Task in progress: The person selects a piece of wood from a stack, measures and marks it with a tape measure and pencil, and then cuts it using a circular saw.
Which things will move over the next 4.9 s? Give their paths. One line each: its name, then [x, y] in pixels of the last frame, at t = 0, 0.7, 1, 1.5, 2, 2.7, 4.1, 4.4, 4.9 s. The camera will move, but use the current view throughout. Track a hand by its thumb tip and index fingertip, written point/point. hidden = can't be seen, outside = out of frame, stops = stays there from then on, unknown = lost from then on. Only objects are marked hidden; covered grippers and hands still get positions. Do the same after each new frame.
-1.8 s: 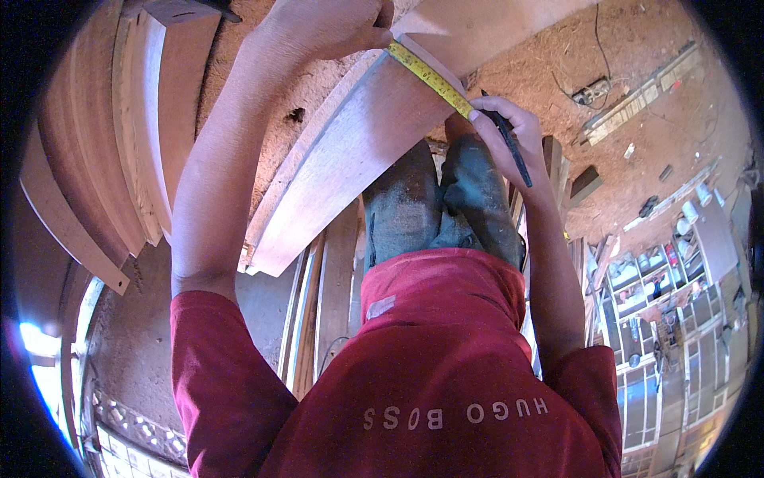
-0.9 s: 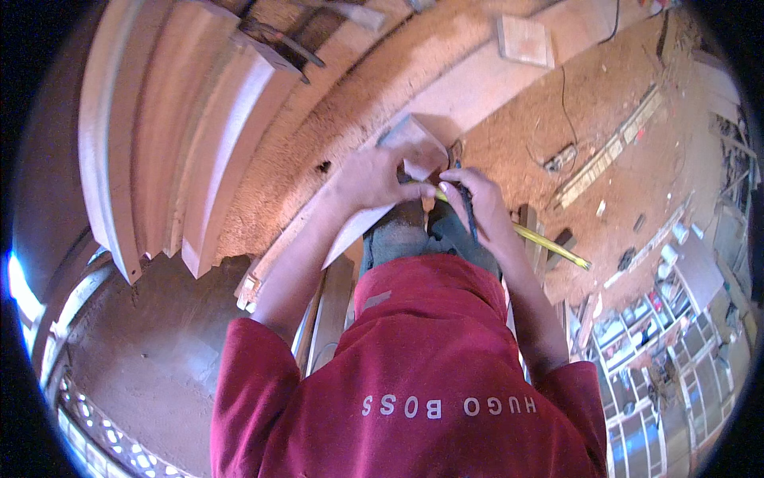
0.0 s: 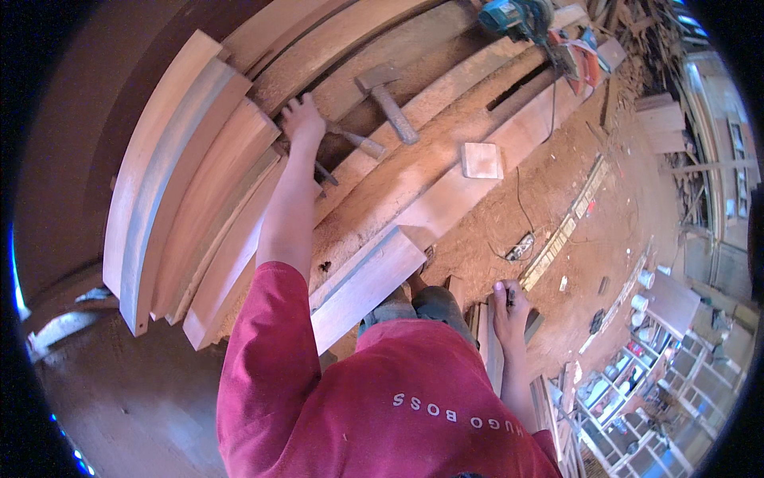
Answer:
small square wood block: [482, 160] [482, 160] [482, 160] [482, 160] [484, 163] [481, 77] hidden hidden [479, 73]
teal and silver circular saw: [519, 18] [519, 18] [519, 18] [519, 18] [519, 18] [513, 10] [552, 79] [553, 131] [504, 207]
left hand: [321, 115]/[310, 99] [400, 210]/[386, 192] [440, 245]/[427, 230] [470, 206]/[458, 193] [493, 180]/[463, 150] [496, 91]/[456, 76] [425, 236]/[405, 255] [394, 218]/[363, 231] [464, 244]/[444, 251]
right hand: [497, 283]/[497, 286] [594, 464]/[599, 469] [682, 443]/[686, 451] unknown

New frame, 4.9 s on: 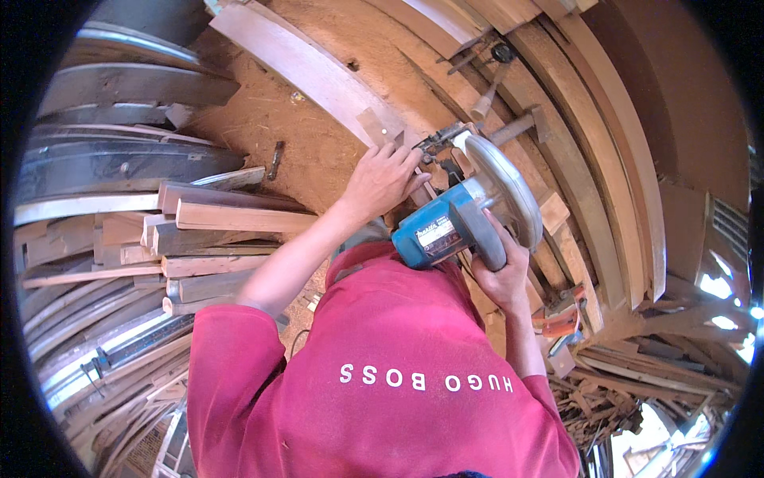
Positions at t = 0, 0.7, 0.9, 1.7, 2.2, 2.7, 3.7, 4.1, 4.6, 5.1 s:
teal and silver circular saw: [472, 213] [467, 193] [464, 194] [461, 201] [421, 182] [416, 172] stops
left hand: [427, 174]/[417, 155] [424, 158]/[404, 168] [421, 159]/[406, 172] [413, 168]/[395, 181] [376, 169]/[341, 165] [360, 158]/[344, 148] stops
right hand: [474, 257]/[485, 213] [483, 236]/[467, 190] [480, 238]/[463, 192] [469, 239]/[459, 193] [433, 223]/[431, 176] [415, 218]/[412, 169] stops

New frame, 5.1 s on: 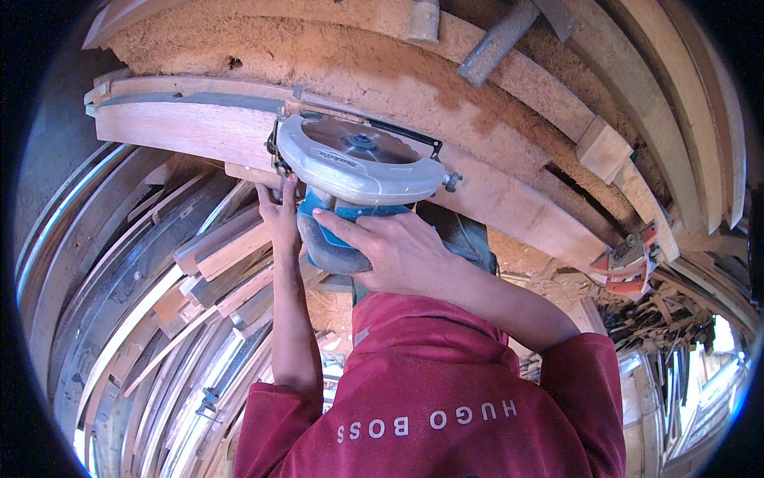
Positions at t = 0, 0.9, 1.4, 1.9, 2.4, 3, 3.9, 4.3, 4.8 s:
teal and silver circular saw: [353, 182] [357, 182] [355, 182] [354, 178] [344, 182] [349, 175] [345, 178] [353, 162] [351, 163]
left hand: [290, 178]/[273, 167] [290, 177]/[271, 167] [291, 177]/[271, 168] [297, 173]/[281, 171] [298, 169]/[262, 173] [297, 167]/[287, 148] [291, 164]/[285, 146] [304, 139]/[294, 147] [299, 142]/[291, 142]
right hand: [358, 269]/[318, 212] [360, 270]/[320, 214] [359, 272]/[319, 212] [359, 262]/[322, 203] [362, 240]/[328, 187] [367, 224]/[335, 174] [366, 220]/[333, 177] [382, 200]/[357, 166] [382, 197]/[360, 174]

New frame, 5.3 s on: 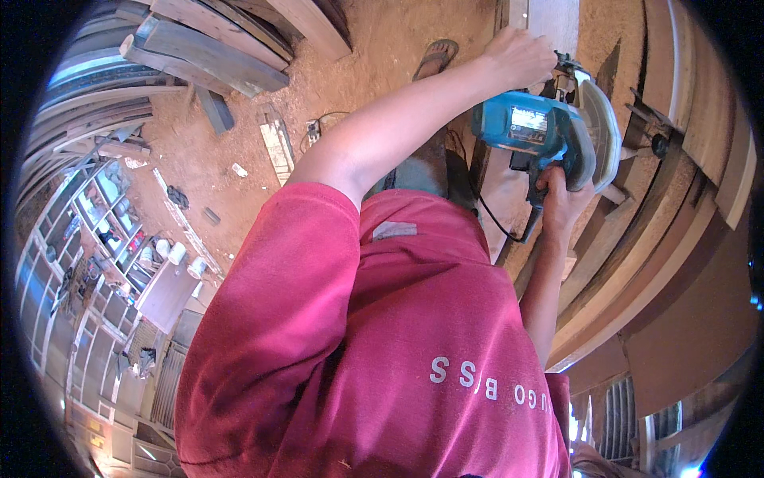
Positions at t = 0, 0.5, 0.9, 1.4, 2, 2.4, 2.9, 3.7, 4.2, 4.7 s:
teal and silver circular saw: [552, 128] [552, 126] [551, 136] [542, 206] [531, 220] [546, 214] [550, 143] [550, 134] [552, 130] [553, 125]
left hand: [543, 72]/[537, 60] [540, 64]/[536, 58] [540, 71]/[532, 58] [497, 105]/[507, 136] [493, 106]/[473, 125] [513, 111]/[495, 119] [490, 167]/[521, 110] [486, 149]/[522, 98] [489, 143]/[524, 92] [487, 140]/[524, 88]
right hand: [557, 163]/[554, 160] [555, 164]/[554, 160] [540, 173]/[569, 139] [492, 271]/[526, 233] [482, 286]/[506, 261] [493, 278]/[528, 250] [526, 173]/[543, 152] [529, 162]/[542, 146] [530, 156]/[543, 142] [536, 153]/[546, 138]

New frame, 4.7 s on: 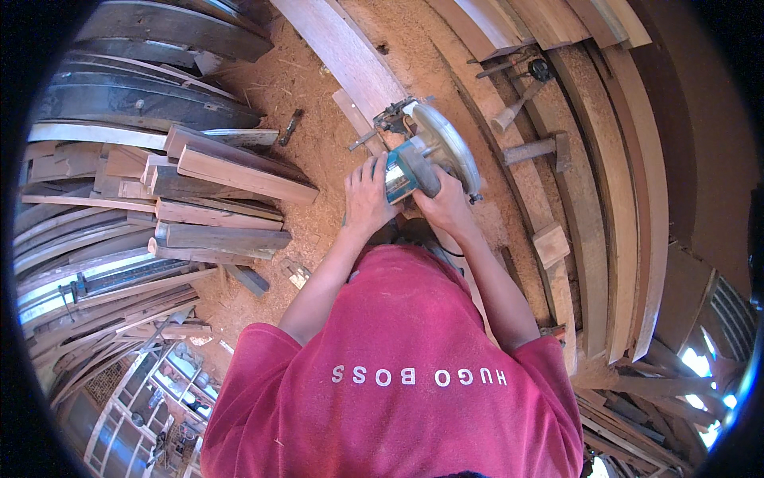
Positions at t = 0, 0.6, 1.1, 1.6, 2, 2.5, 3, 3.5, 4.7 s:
teal and silver circular saw: [421, 158] [418, 150] [412, 140] [403, 128] [395, 114] [383, 98] [367, 77] [355, 58] [335, 40]
left hand: [398, 203]/[384, 153] [394, 196]/[379, 146] [386, 186]/[372, 137] [381, 176]/[363, 126] [372, 162]/[353, 113] [362, 146]/[341, 98] [344, 128]/[327, 80] [330, 106]/[313, 62] [296, 83]/[286, 57]
right hand: [416, 189]/[421, 172] [409, 180]/[417, 162] [403, 169]/[411, 151] [393, 156]/[402, 137] [381, 139]/[390, 122] [366, 119]/[377, 108] [348, 98]/[359, 88] [331, 79]/[343, 71] [297, 48]/[310, 47]

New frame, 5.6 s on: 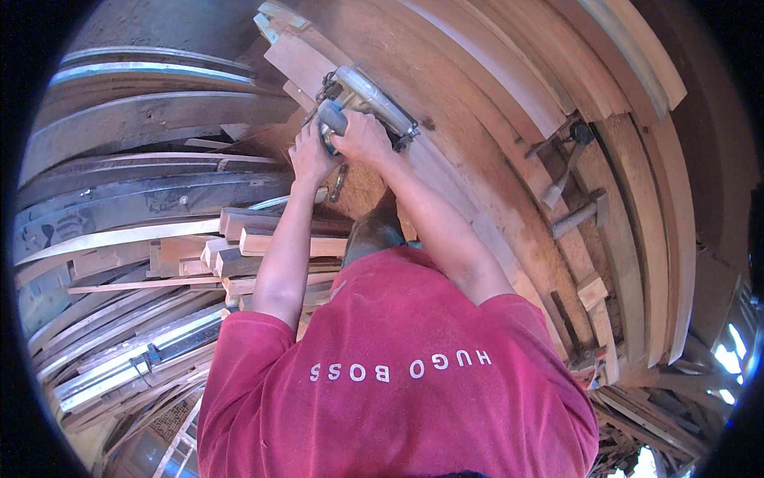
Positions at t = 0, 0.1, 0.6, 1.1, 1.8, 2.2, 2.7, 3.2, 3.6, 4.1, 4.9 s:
teal and silver circular saw: [356, 111] [353, 110] [347, 103] [343, 98] [330, 87] [320, 80] [316, 75] [306, 68] [305, 62] [301, 60] [298, 61]
left hand: [342, 157]/[317, 115] [342, 155]/[316, 114] [335, 147]/[310, 108] [327, 140]/[304, 109] [316, 131]/[290, 98] [305, 125]/[280, 93] [301, 118]/[279, 87] [292, 109]/[272, 81] [288, 103]/[269, 79] [283, 101]/[267, 81] [274, 107]/[259, 83]
right hand: [330, 136]/[342, 123] [329, 134]/[340, 122] [323, 125]/[334, 115] [316, 121]/[328, 111] [302, 108]/[314, 100] [291, 101]/[302, 91] [287, 95]/[298, 86] [277, 87]/[289, 79] [273, 82]/[285, 75] [265, 80]/[277, 75] [263, 75]/[273, 72]

